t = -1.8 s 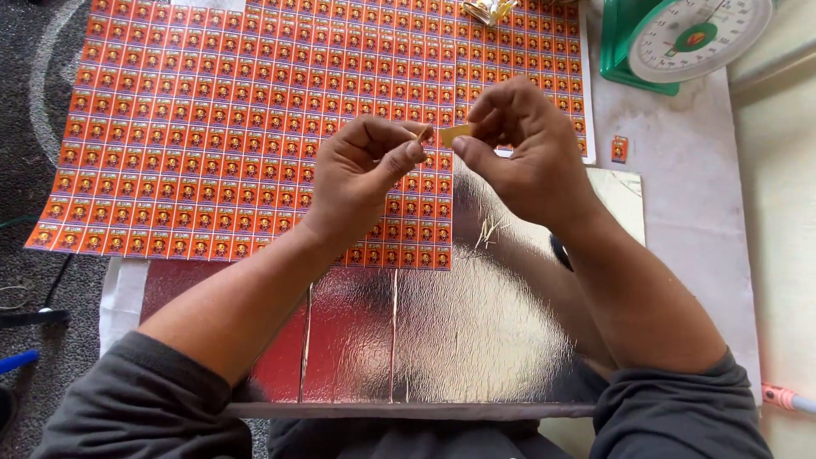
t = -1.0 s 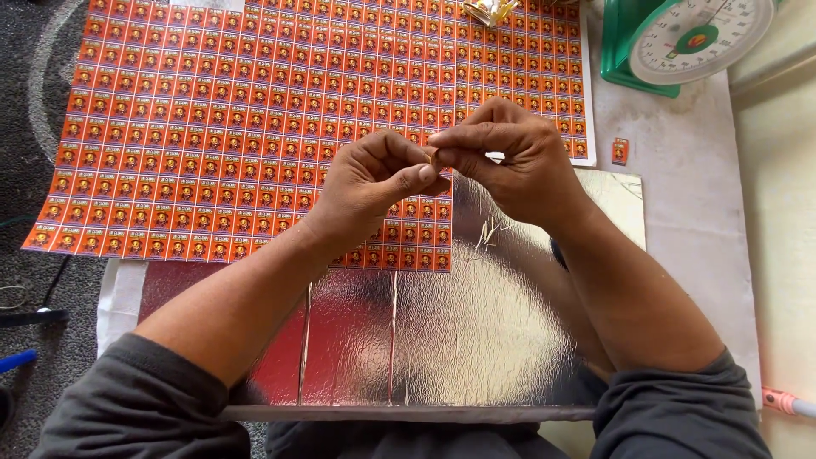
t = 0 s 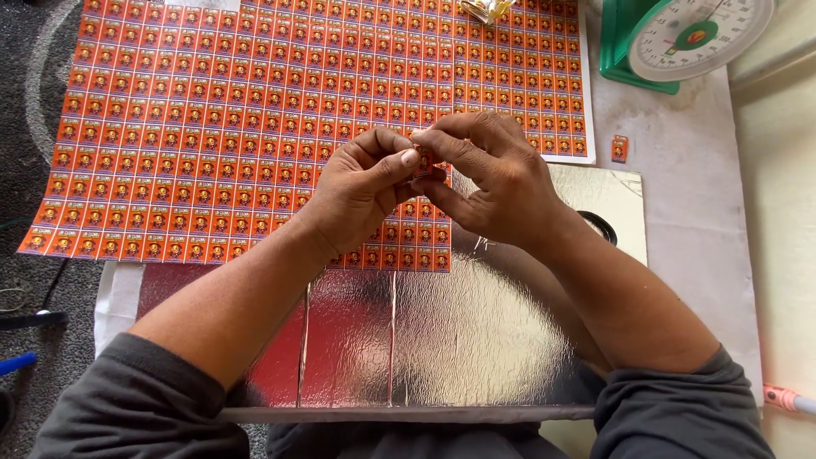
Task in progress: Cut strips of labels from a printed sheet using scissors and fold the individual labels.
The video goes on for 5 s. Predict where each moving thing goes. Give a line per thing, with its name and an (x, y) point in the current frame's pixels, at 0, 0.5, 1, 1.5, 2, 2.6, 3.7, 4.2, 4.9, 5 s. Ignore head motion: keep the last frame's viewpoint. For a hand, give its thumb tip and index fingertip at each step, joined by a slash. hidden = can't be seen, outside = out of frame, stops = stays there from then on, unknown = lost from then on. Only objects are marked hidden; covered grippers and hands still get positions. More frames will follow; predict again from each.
small stack of cut orange labels: (425, 157) (428, 156) (527, 123) (619, 146) (616, 145) (615, 152) (612, 120) (459, 198) (443, 217) (444, 220)
left hand: (414, 154)/(413, 151) (419, 163)/(414, 156) (410, 157)/(420, 164) (422, 172)/(435, 171) (426, 182)/(441, 176) (430, 186)/(444, 180) (441, 193)/(451, 183) (452, 196)/(451, 193) (451, 208)/(446, 174) (451, 210)/(447, 171)
right hand: (417, 176)/(419, 137) (416, 173)/(417, 133) (523, 150)/(522, 108) (623, 168)/(620, 136) (615, 163)/(620, 125) (616, 167)/(623, 154) (611, 137)/(608, 118) (456, 217)/(464, 166) (442, 235)/(432, 167) (439, 238)/(429, 177)

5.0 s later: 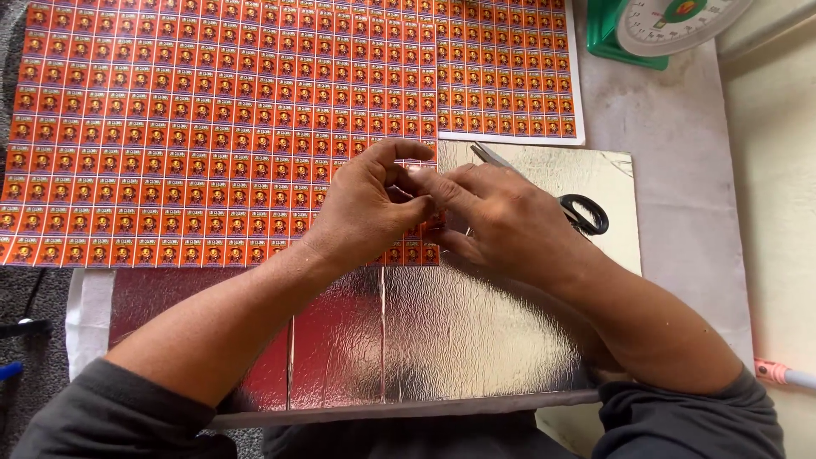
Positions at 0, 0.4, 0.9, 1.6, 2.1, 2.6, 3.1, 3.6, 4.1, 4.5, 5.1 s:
small stack of cut orange labels: (432, 210) (431, 208) (437, 203) (448, 205) (446, 215) (443, 206) (440, 197) (438, 186) (432, 177) stops
left hand: (439, 200)/(433, 158) (440, 206)/(439, 166) (446, 203)/(436, 160) (449, 220)/(450, 169) (448, 227)/(452, 180) (435, 205)/(435, 167) (437, 205)/(441, 164) (435, 197)/(445, 150) (444, 194)/(444, 156) (443, 189)/(440, 166) (445, 190)/(438, 168)
right hand: (428, 230)/(414, 166) (428, 222)/(421, 182) (432, 210)/(430, 179) (456, 200)/(447, 195) (456, 206)/(444, 206) (439, 241)/(441, 173) (436, 215)/(439, 174) (435, 214)/(438, 153) (442, 179)/(452, 173) (441, 186)/(446, 169) (446, 182)/(450, 158)

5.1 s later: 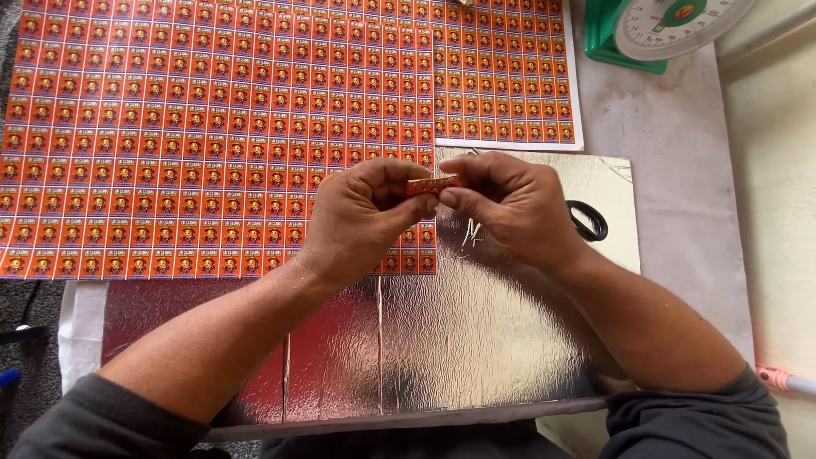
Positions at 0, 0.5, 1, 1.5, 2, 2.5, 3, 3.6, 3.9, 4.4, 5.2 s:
left hand: (443, 199)/(436, 176) (441, 202)/(438, 178) (436, 196)/(437, 175) (434, 195)/(438, 171) (439, 197)/(435, 174) (433, 194)/(435, 168) (440, 199)/(439, 175) (438, 196)/(440, 172) (433, 195)/(439, 172) (433, 195)/(439, 172) (426, 197)/(423, 127)

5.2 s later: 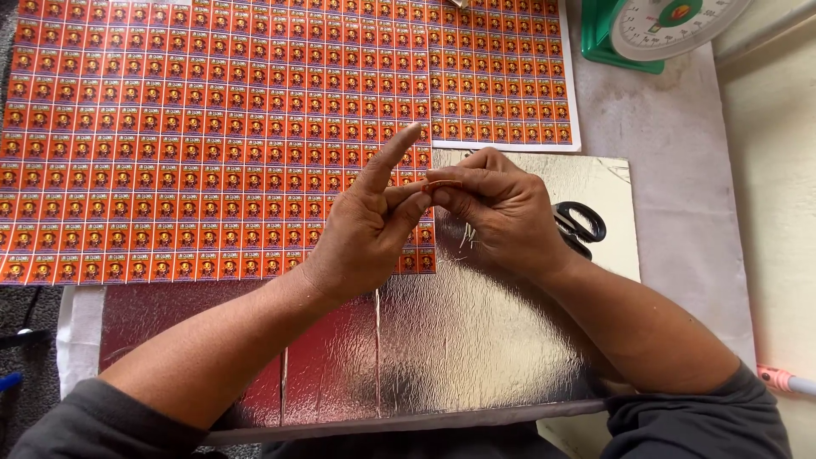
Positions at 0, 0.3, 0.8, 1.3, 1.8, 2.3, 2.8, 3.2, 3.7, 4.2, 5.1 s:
small stack of cut orange labels: (442, 185) (443, 181) (439, 190) (436, 194) (428, 193) (436, 208) (430, 206) (436, 197) (601, 99) (606, 106) (611, 104)
left hand: (421, 198)/(417, 129) (438, 201)/(436, 156) (438, 203)/(429, 163) (436, 195)/(430, 168) (440, 196)/(435, 154) (449, 215)/(443, 173) (430, 197)/(430, 168) (433, 195)/(431, 177) (440, 215)/(449, 197) (442, 224)/(454, 213) (446, 224)/(456, 216)
right hand: (431, 193)/(431, 168) (439, 185)/(439, 167) (431, 193)/(434, 170) (431, 193)/(439, 187) (422, 209)/(422, 172) (427, 210)/(428, 185) (419, 219)/(422, 181) (427, 204)/(431, 197) (597, 99)/(609, 102) (606, 111)/(610, 113) (620, 112)/(614, 106)

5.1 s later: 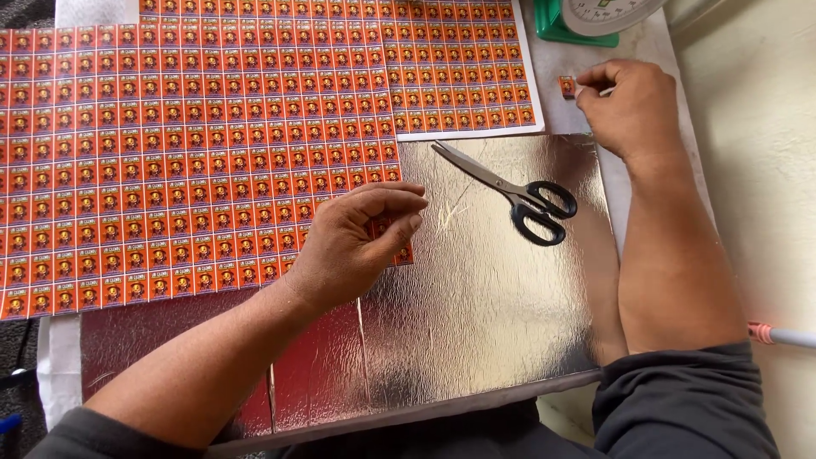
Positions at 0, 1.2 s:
left hand: (416, 219)/(425, 210) (350, 292)/(334, 220)
right hand: (580, 91)/(574, 86) (543, 219)/(523, 183)

